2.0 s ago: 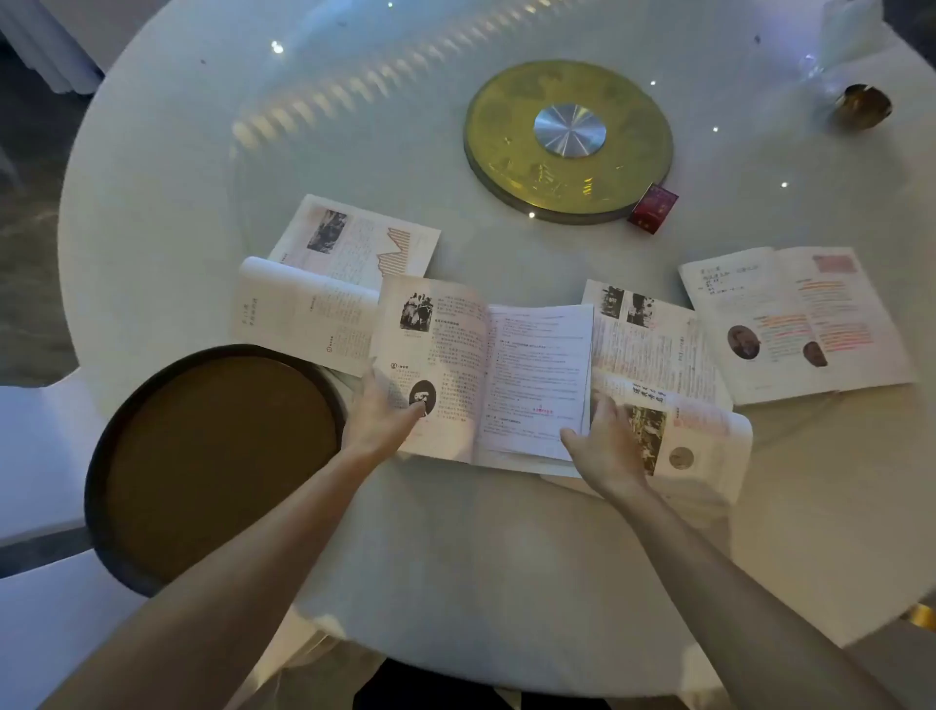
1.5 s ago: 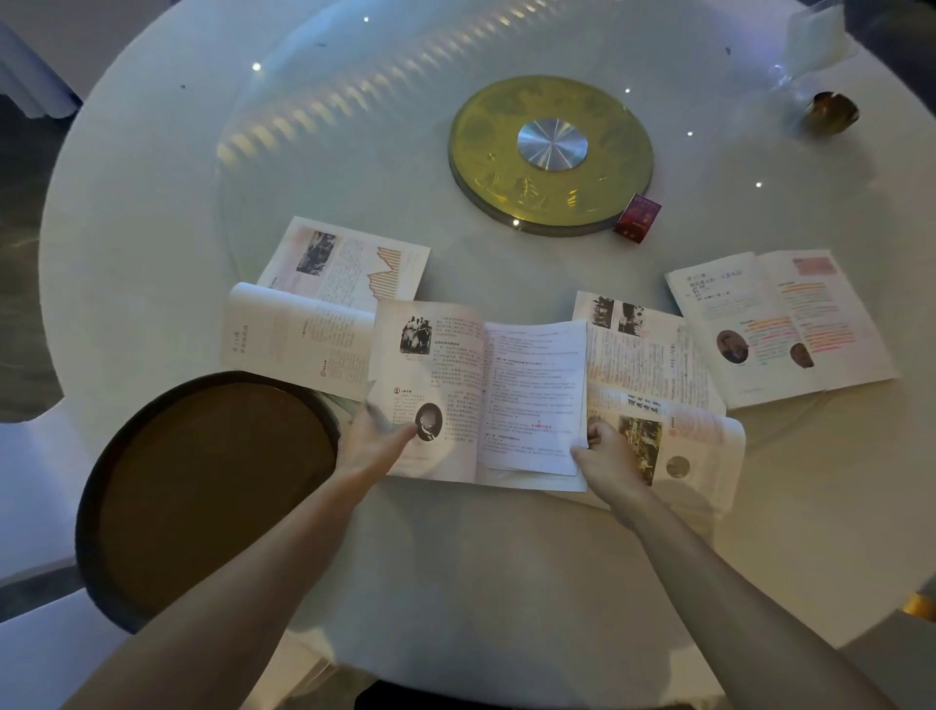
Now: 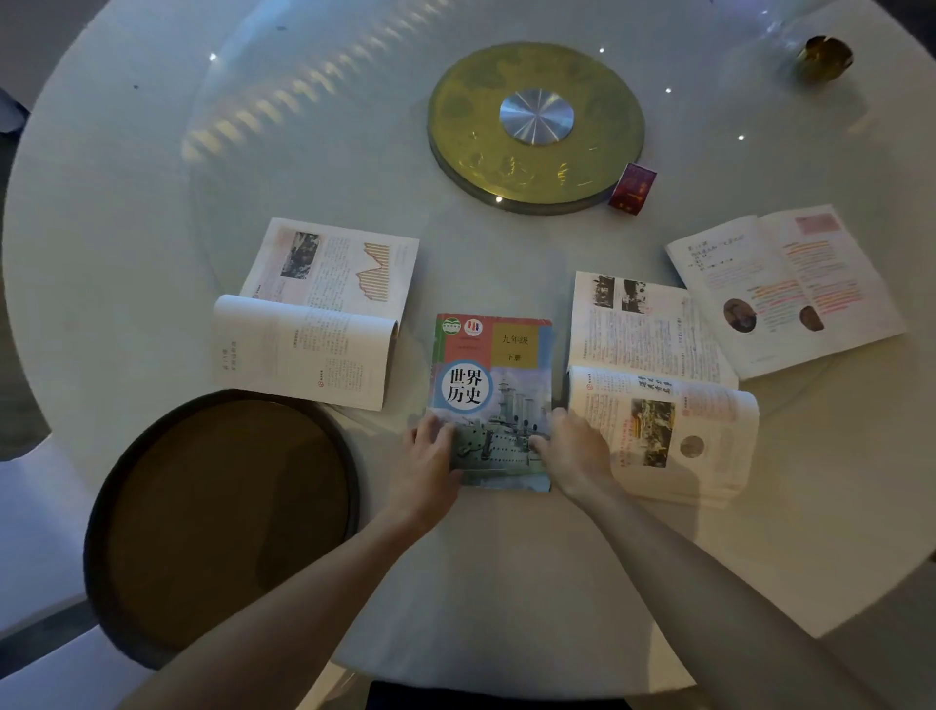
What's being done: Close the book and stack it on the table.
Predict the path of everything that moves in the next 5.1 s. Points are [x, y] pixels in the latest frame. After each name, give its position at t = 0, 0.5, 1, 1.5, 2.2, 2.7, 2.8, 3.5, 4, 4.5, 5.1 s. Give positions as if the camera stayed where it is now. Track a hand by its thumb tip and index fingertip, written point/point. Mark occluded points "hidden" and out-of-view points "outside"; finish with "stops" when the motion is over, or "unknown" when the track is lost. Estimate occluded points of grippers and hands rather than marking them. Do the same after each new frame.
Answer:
Chinese History textbook with golden relief cover: [658, 384] [658, 384] [678, 395] [677, 362] [649, 355] [659, 365] [649, 360] [502, 403] [493, 401] [531, 401] [530, 398]
left hand: [458, 477]/[458, 433] [575, 426]/[555, 405] [599, 411]/[580, 406] [587, 347]/[586, 353] [637, 397]/[634, 404] [624, 369]/[609, 365] [612, 353]/[599, 344] [453, 386]/[445, 376] [440, 386]/[441, 380] [502, 399]/[477, 391] [696, 321]/[670, 309]
right hand: [534, 433]/[551, 434] [680, 413]/[702, 411] [753, 437]/[760, 423] [761, 339]/[738, 355] [658, 320]/[655, 303] [668, 338]/[679, 337] [669, 337]/[679, 339] [548, 395]/[551, 396] [546, 389]/[552, 407] [574, 387]/[584, 376] [759, 342]/[762, 342]

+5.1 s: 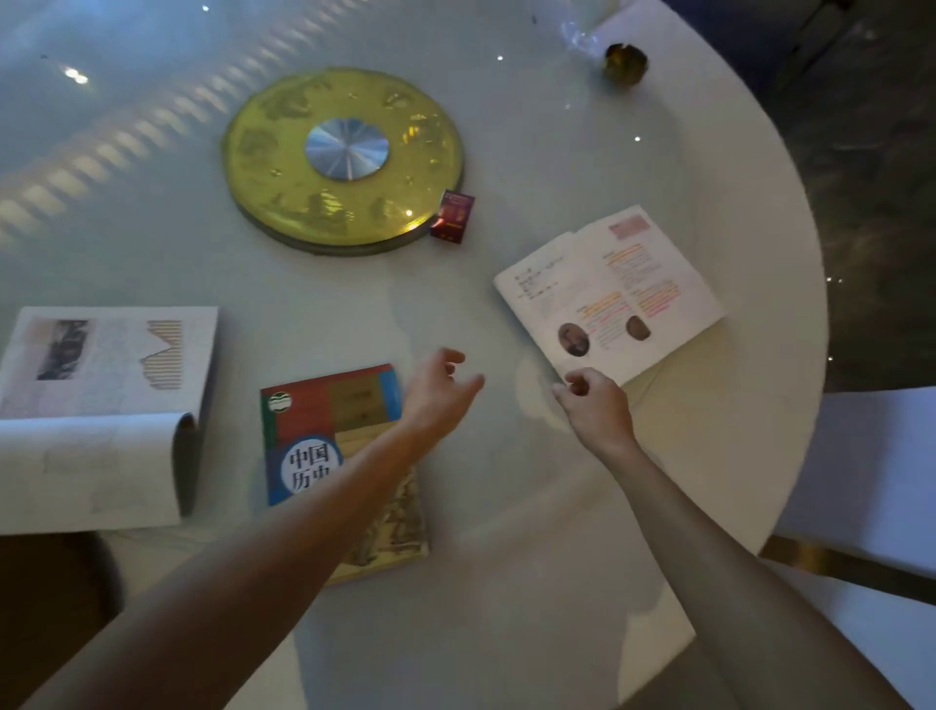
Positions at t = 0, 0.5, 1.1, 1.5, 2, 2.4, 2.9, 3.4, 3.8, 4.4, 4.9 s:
Chinese History textbook with horse chariot cover: [608, 299] [609, 303] [597, 327] [541, 368] [532, 437] [526, 438] [433, 417] [341, 477] stops
World History book with plain tan cover: [97, 417] [97, 417] [97, 417] [97, 417] [97, 417] [97, 417] [97, 417] [97, 417] [97, 417] [97, 417] [119, 413]
left hand: [485, 372]/[468, 358] [561, 364]/[549, 369] [554, 359]/[534, 366] [478, 391]/[461, 370] [510, 450]/[507, 422] [537, 471]/[528, 469] [372, 445]/[365, 446] [282, 527]/[275, 519] [276, 519]/[273, 500] [176, 511]/[189, 524] [59, 496]/[76, 516]
right hand: [560, 383]/[570, 379] [650, 380]/[654, 334] [622, 407]/[605, 371] [581, 433]/[585, 413] [571, 488]/[564, 483] [570, 469]/[565, 460] [493, 435]/[488, 401] [408, 476]/[399, 463] [408, 480]/[406, 490] [266, 453]/[259, 404] [175, 457]/[126, 418]

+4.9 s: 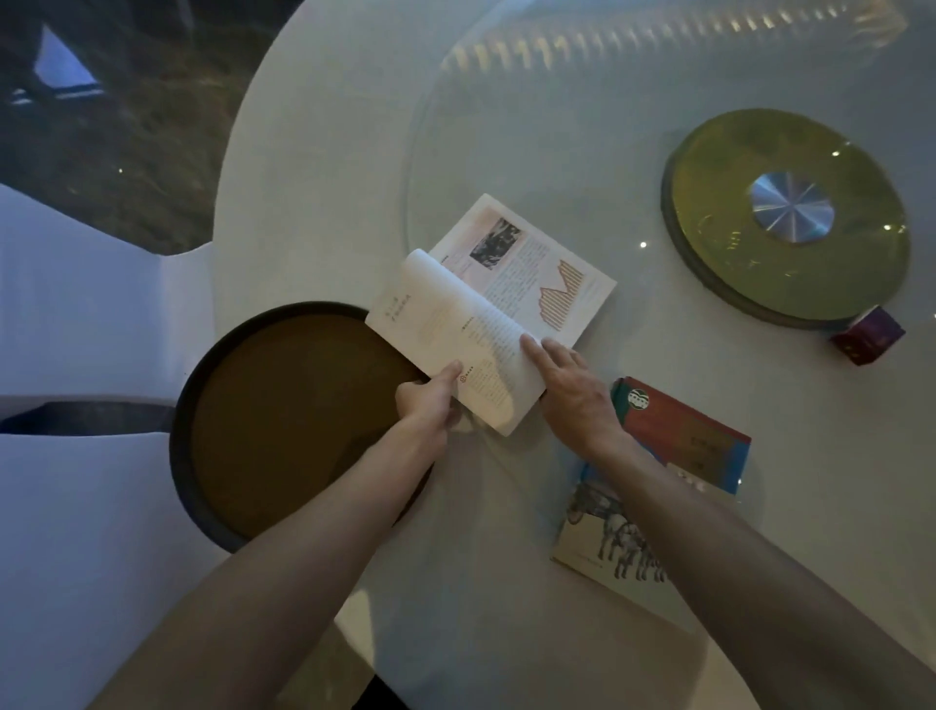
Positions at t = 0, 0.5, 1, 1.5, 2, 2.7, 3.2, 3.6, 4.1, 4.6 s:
World History book with plain tan cover: [490, 313] [509, 349] [498, 359] [507, 347] [676, 411] [645, 500] [654, 498] [674, 509] [750, 474] [701, 478]
left hand: [464, 362]/[452, 380] [466, 324]/[464, 325] [487, 408]/[462, 404] [494, 364]/[502, 353] [623, 407]/[643, 406] [587, 513]/[586, 493] [620, 489]/[594, 493] [629, 501]/[620, 495] [716, 470]/[723, 448] [660, 462]/[651, 455]
right hand: [540, 388]/[531, 335] [536, 414]/[533, 412] [556, 399]/[567, 395] [571, 377]/[582, 376] [724, 457]/[711, 454] [702, 538]/[704, 539] [705, 536]/[700, 529] [725, 533]/[724, 526] [821, 513]/[778, 494] [756, 511]/[742, 496]

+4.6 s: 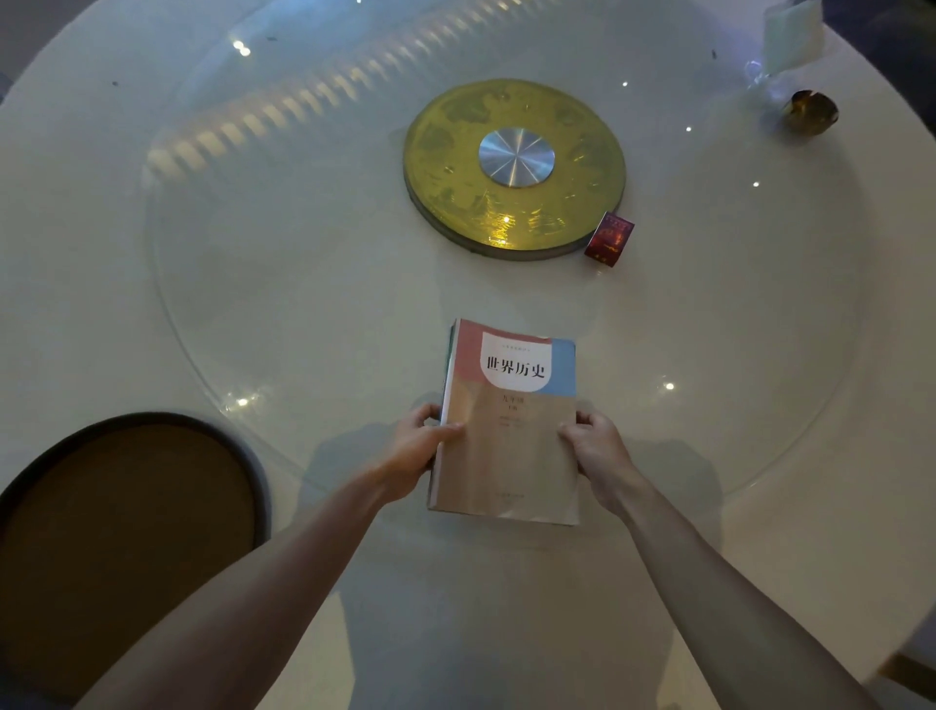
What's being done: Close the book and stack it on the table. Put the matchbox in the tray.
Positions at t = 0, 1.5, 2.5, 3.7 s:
small red matchbox: [608, 239] [608, 239] [585, 257] [177, 479]
left hand: [461, 428]/[458, 423] [524, 285]/[512, 270] [573, 254]/[567, 250] [148, 527]/[148, 507]
right hand: [560, 430]/[550, 421] [619, 320]/[613, 322] [593, 267]/[589, 266] [182, 494]/[184, 483]

